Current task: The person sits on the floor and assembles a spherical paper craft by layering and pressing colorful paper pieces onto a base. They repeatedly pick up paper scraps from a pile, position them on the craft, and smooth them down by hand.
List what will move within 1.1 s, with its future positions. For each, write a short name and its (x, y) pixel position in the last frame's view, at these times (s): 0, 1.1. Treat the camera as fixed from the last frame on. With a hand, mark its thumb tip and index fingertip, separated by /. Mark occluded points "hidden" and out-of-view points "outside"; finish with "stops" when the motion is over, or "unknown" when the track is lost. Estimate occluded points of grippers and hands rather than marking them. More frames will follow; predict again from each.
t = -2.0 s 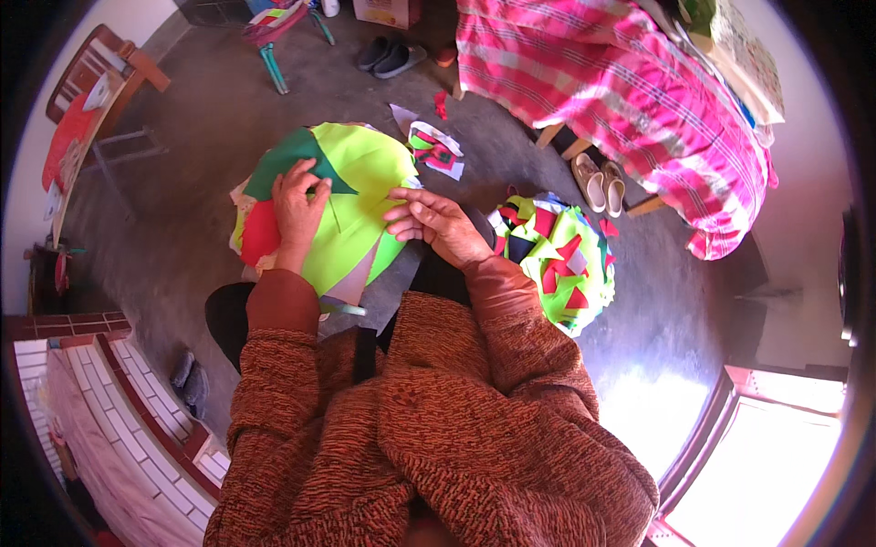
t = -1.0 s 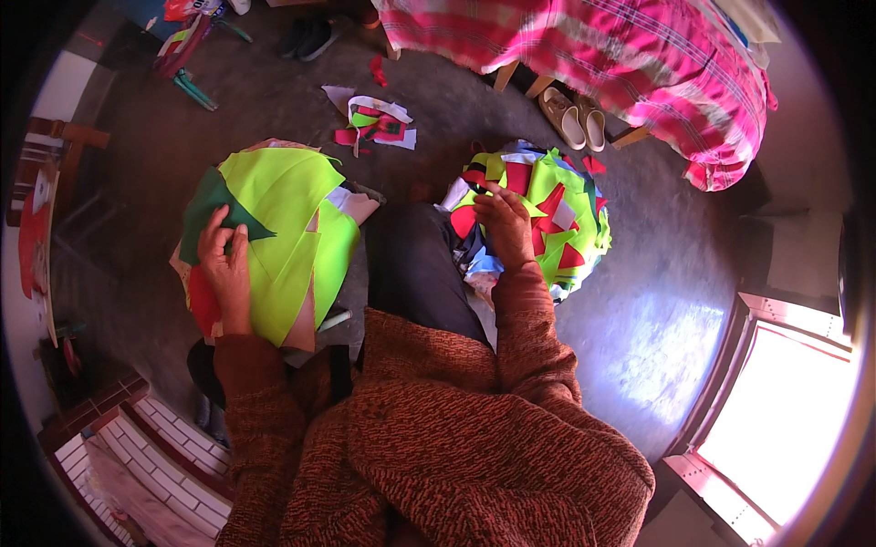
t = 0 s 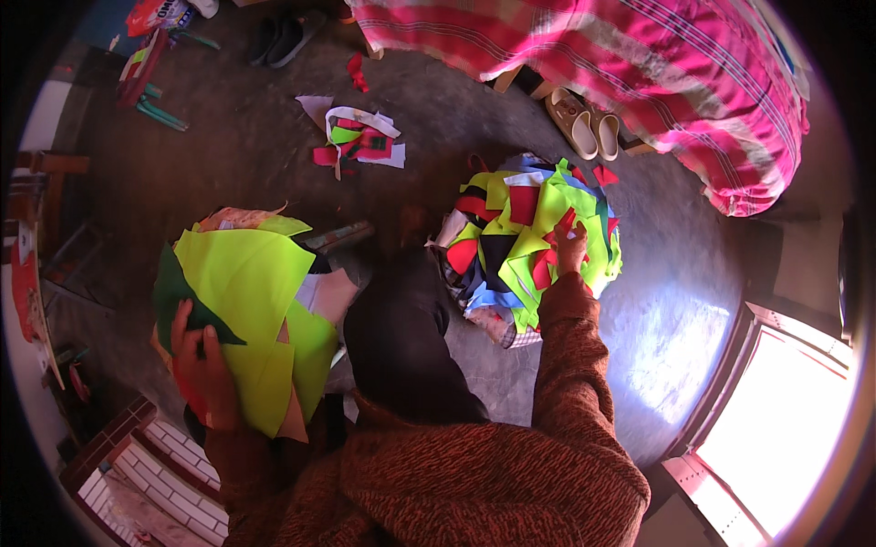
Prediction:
lime green scrap: (558, 200) (583, 235)
left hand: (203, 331)/(210, 337) (213, 308)/(213, 318)
right hand: (553, 226)/(574, 222) (598, 257)/(599, 240)

